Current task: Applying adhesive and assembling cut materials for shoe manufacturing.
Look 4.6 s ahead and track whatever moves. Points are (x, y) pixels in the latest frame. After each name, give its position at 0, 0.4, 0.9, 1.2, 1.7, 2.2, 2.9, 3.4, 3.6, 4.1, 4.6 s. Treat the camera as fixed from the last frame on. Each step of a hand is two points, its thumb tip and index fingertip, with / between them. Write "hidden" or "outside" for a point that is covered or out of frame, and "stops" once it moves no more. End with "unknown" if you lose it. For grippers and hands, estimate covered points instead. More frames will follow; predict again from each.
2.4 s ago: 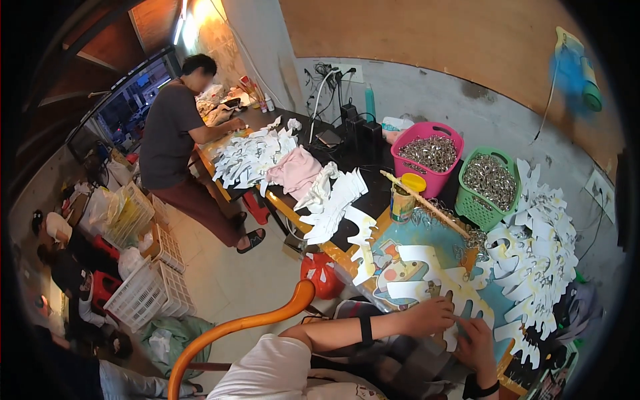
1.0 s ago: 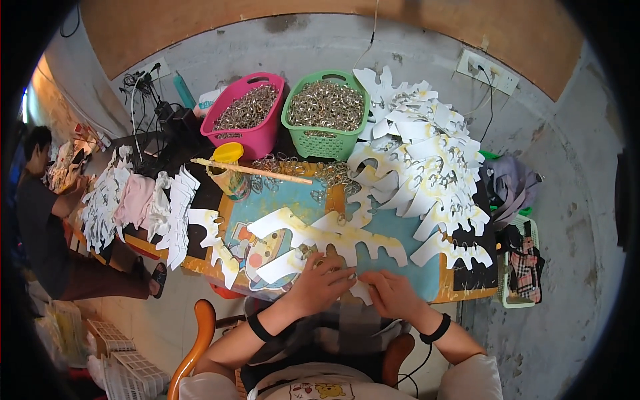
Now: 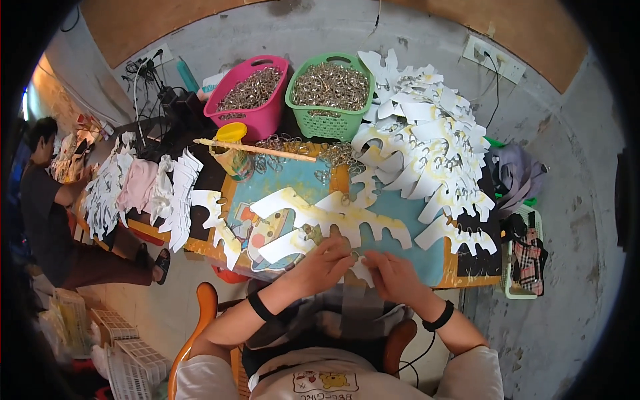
white cut shoe piece with metal rings: (325, 256) (324, 257) (324, 255) (332, 259) (328, 282) (332, 291) (325, 301) (322, 300) (319, 299) (329, 287) (327, 265)
left hand: (348, 267)/(355, 260) (335, 279)/(349, 265) (352, 264)/(352, 253) (348, 274)/(345, 265) (331, 288)/(327, 283) (330, 289)/(328, 284) (330, 298)/(333, 289) (323, 294)/(329, 285) (322, 291)/(328, 281) (326, 276)/(327, 269) (319, 277)/(314, 282)
right hand: (375, 272)/(368, 255) (370, 278)/(364, 268) (364, 267)/(367, 254) (363, 268)/(366, 262) (346, 276)/(351, 275) (348, 280)/(352, 266) (341, 296)/(339, 285) (333, 294)/(334, 284) (333, 296)/(328, 292) (342, 298)/(330, 287) (345, 283)/(338, 270)

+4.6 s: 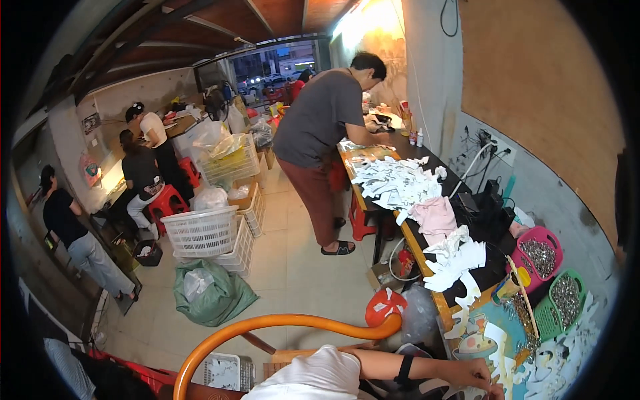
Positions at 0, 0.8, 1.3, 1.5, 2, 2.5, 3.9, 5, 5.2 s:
white cut shoe piece with metal rings: (493, 385) (478, 397) (472, 396) (475, 398) outside (492, 397) (476, 395) (479, 388) (480, 391)
left hand: (490, 387)/(476, 387) (480, 393)/(477, 392) (480, 390)/(476, 391) (483, 392)/(480, 394) outside (486, 393)/(489, 386) (486, 391)/(492, 385) (487, 385)/(492, 379) (482, 392)/(487, 386)
right hand: outside/(489, 392) (494, 393)/(491, 392) (480, 398)/(484, 388) outside/(486, 389) outside (498, 398)/outside (487, 398)/outside (487, 399)/(487, 399) (489, 396)/(488, 395)

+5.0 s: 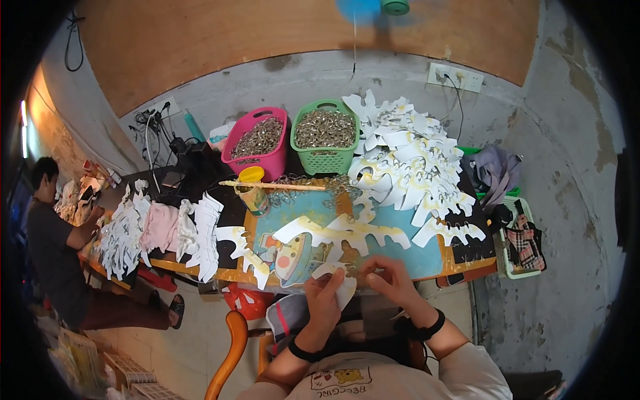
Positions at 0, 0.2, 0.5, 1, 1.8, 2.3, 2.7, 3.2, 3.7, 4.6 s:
white cut shoe piece with metal rings: (340, 281) (344, 282) (339, 275) (338, 278) (339, 290) (337, 289) (334, 287) (337, 279) (345, 279) (364, 278)
left hand: (341, 271)/(339, 261) (346, 279)/(343, 270) (353, 282)/(349, 270) (342, 282)/(336, 267) (339, 282)/(339, 274) (335, 285)/(336, 276) (354, 295)/(346, 283) (344, 288)/(342, 284) (356, 288)/(349, 272) (361, 281)/(356, 269)
right hand: (360, 277)/(362, 275) (357, 274)/(357, 272) (356, 276)/(355, 272) (353, 272)/(356, 275) (351, 276)/(353, 283) (349, 299)/(357, 303) (350, 278)/(343, 279) (351, 278)/(349, 278) (368, 281)/(365, 277) (380, 284)/(382, 265)

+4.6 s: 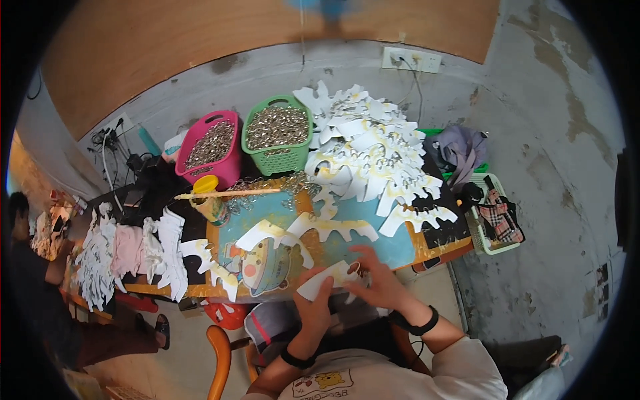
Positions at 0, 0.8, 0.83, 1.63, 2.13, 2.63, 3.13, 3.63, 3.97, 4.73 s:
white cut shoe piece with metal rings: (332, 278) (341, 186) (327, 181) hidden hidden hidden hidden hidden hidden hidden
white cut shoe piece with yellow glue: (334, 225) (334, 225) (334, 225) (317, 227) (329, 226) (323, 213) (288, 254) (277, 264) (290, 275) (311, 272)
small metal ring: hidden hidden hidden (315, 211) (327, 211) (341, 204) (291, 243) (278, 250) (294, 261) hidden
left hand: (330, 281)/(323, 270) (281, 268)/(277, 264) (275, 265)/(272, 262) (305, 224)/(295, 207) (312, 224)/(301, 208) (318, 213)/(311, 204) (285, 257)/(283, 235) (271, 269)/(265, 248) (289, 280)/(271, 260) (305, 273)/(297, 256)
right hand: (349, 282)/(348, 262) (372, 213)/(371, 210) (363, 217)/(363, 215) (319, 212)/(321, 208) (335, 209)/(332, 203) (352, 203)/(349, 195) (304, 240)/(299, 234) (289, 250)/(286, 241) (303, 261)/(301, 252) (310, 271)/(306, 267)

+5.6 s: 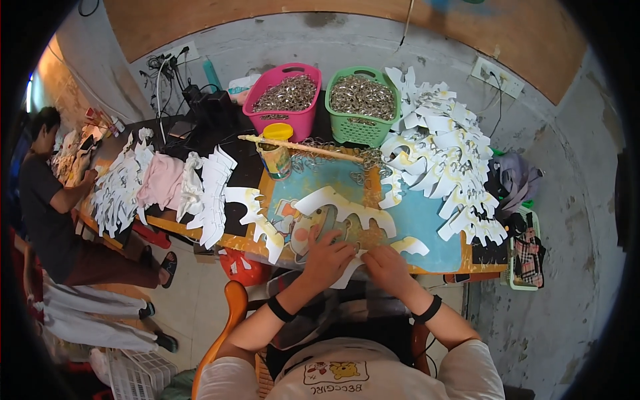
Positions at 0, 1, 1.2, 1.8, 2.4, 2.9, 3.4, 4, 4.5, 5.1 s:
left hand: (353, 255)/(355, 251) (350, 252)/(361, 243) (345, 254)/(351, 251) (353, 267)/(357, 258) (359, 265)/(361, 252) (353, 270)/(357, 254) (356, 272)/(360, 256) (358, 271)/(361, 257) unknown

